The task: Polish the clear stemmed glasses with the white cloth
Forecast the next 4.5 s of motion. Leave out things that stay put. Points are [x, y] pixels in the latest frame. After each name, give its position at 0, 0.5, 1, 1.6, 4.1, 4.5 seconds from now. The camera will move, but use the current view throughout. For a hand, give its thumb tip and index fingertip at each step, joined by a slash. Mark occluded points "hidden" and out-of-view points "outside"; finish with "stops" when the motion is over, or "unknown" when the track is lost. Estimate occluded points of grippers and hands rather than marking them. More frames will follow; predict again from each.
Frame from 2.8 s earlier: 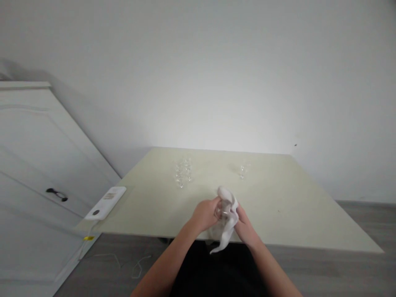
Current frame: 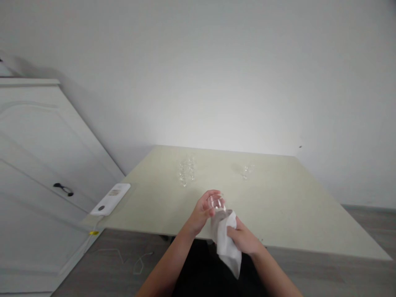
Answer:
white cloth: [228, 239] [225, 240] [227, 241] [230, 243] hidden [237, 216]
clear stemmed glass: [217, 206] [223, 202] [228, 210] [243, 211] [248, 175] [248, 175]
clear stemmed glass: [183, 177] [183, 177] [183, 177] [183, 177] [182, 178] [223, 210]
left hand: [216, 209]/[219, 193] [225, 207]/[225, 192] [216, 209]/[225, 195] [247, 224]/[244, 199] [186, 175]/[180, 175] [218, 209]/[216, 205]

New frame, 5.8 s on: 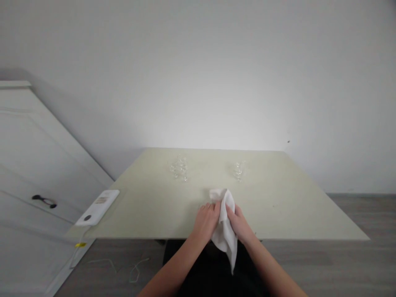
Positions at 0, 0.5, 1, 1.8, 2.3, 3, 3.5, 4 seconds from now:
white cloth: [225, 224] [219, 228] [221, 227] [225, 230] [232, 217] [226, 242] [233, 251] [220, 236]
clear stemmed glass: [220, 213] [218, 217] [219, 222] [220, 227] [222, 201] [220, 207] [223, 213] [214, 203]
left hand: [215, 211]/[219, 206] [213, 219]/[217, 215] [212, 218]/[214, 219] [221, 237]/[222, 223] [229, 214]/[222, 197] [223, 212]/[222, 193] [223, 219]/[226, 197] [221, 208]/[209, 186]
right hand: [225, 204]/[220, 203] [219, 218]/[215, 204] [220, 220]/[219, 224] [220, 225]/[220, 227] [227, 211]/[224, 205] [219, 225]/[217, 221] [218, 230]/[214, 230] [225, 206]/[217, 210]

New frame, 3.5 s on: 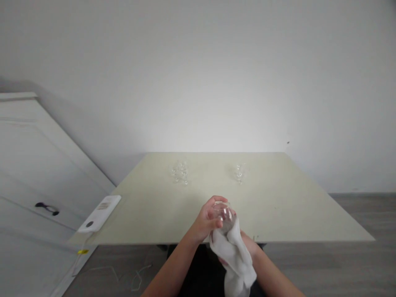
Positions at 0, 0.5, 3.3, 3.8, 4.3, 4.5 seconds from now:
white cloth: [235, 256] [222, 240] hidden [228, 214] stops
clear stemmed glass: [223, 216] [215, 206] [242, 185] stops
clear stemmed glass: [184, 177] [184, 177] [199, 189] [219, 208] [223, 208] [220, 205]
left hand: [223, 223]/[227, 201] [221, 212]/[209, 189] [203, 193]/[202, 189] [219, 210]/[222, 205] [221, 209]/[223, 204] [216, 204]/[218, 199]
right hand: [219, 234]/[215, 234] [226, 210]/[219, 214] unknown

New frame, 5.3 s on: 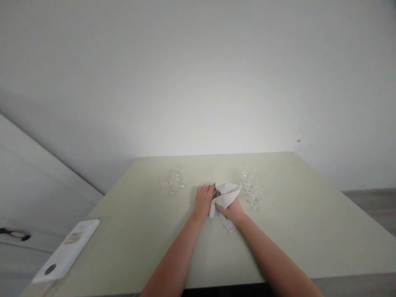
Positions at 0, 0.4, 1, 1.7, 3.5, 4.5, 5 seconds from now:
white cloth: [225, 198] [225, 197] [225, 197] [221, 196] [228, 201] [224, 212] [222, 208]
clear stemmed glass: [217, 194] [216, 197] [217, 192] [214, 196] [206, 185] [214, 189] [211, 188]
left hand: [214, 194]/[215, 191] [212, 195]/[214, 195] [213, 192]/[216, 188] [209, 194]/[213, 189] [215, 189]/[211, 184] stops
right hand: [217, 203]/[216, 195] [215, 206]/[215, 193] [218, 201]/[217, 190] [219, 205]/[214, 191] [227, 195]/[224, 186] [220, 197]/[217, 199] [216, 202]/[215, 199]

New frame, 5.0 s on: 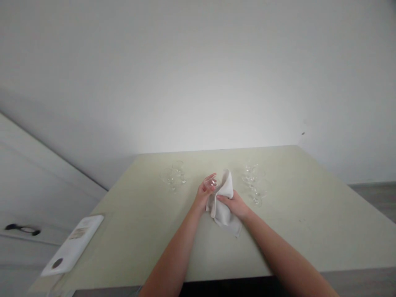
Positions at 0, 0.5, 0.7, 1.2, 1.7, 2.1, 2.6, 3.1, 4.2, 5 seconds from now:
white cloth: [223, 202] [224, 202] [225, 204] [223, 202] [223, 207] [222, 207] [220, 202] [217, 234] [223, 242] [217, 220]
clear stemmed glass: [213, 183] [215, 183] [215, 182] [214, 182] [217, 183] [215, 183] [205, 180] [214, 183] [237, 172] [237, 172]
left hand: [214, 188]/[214, 177] [216, 185]/[214, 176] [215, 185]/[215, 177] [216, 187]/[215, 178] [215, 185]/[217, 177] [212, 186]/[216, 180] [205, 180]/[202, 172] [218, 186]/[210, 172] [230, 198]/[233, 188] [212, 177]/[217, 177]
right hand: [218, 196]/[216, 193] [218, 197]/[217, 194] [219, 195]/[218, 195] [217, 198]/[216, 195] [218, 197]/[215, 197] [218, 197]/[215, 197] [221, 192]/[220, 188] [218, 228]/[214, 226] [217, 235]/[214, 234] [221, 196]/[215, 203]

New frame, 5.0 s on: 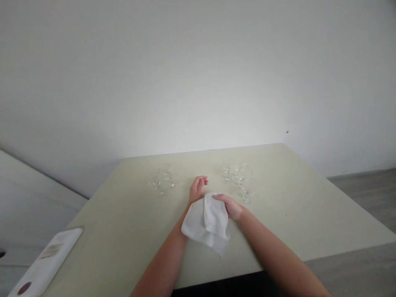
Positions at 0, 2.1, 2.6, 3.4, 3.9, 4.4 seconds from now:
white cloth: [208, 222] hidden hidden [217, 205] [209, 202] [210, 203]
clear stemmed glass: [168, 175] [169, 178] [203, 191] [207, 194] [203, 194] [204, 193]
left hand: [202, 179]/[207, 179] [182, 177]/[175, 176] [203, 191]/[204, 190] [210, 193]/[213, 189] [207, 192]/[209, 188] [207, 193]/[207, 191]

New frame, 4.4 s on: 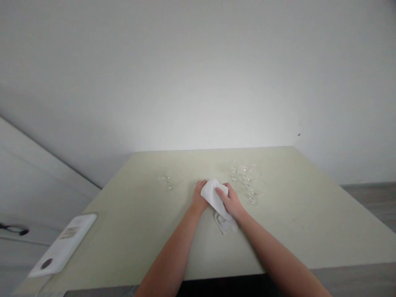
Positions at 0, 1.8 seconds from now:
right hand: [218, 190]/[218, 188] [215, 200]/[216, 184]

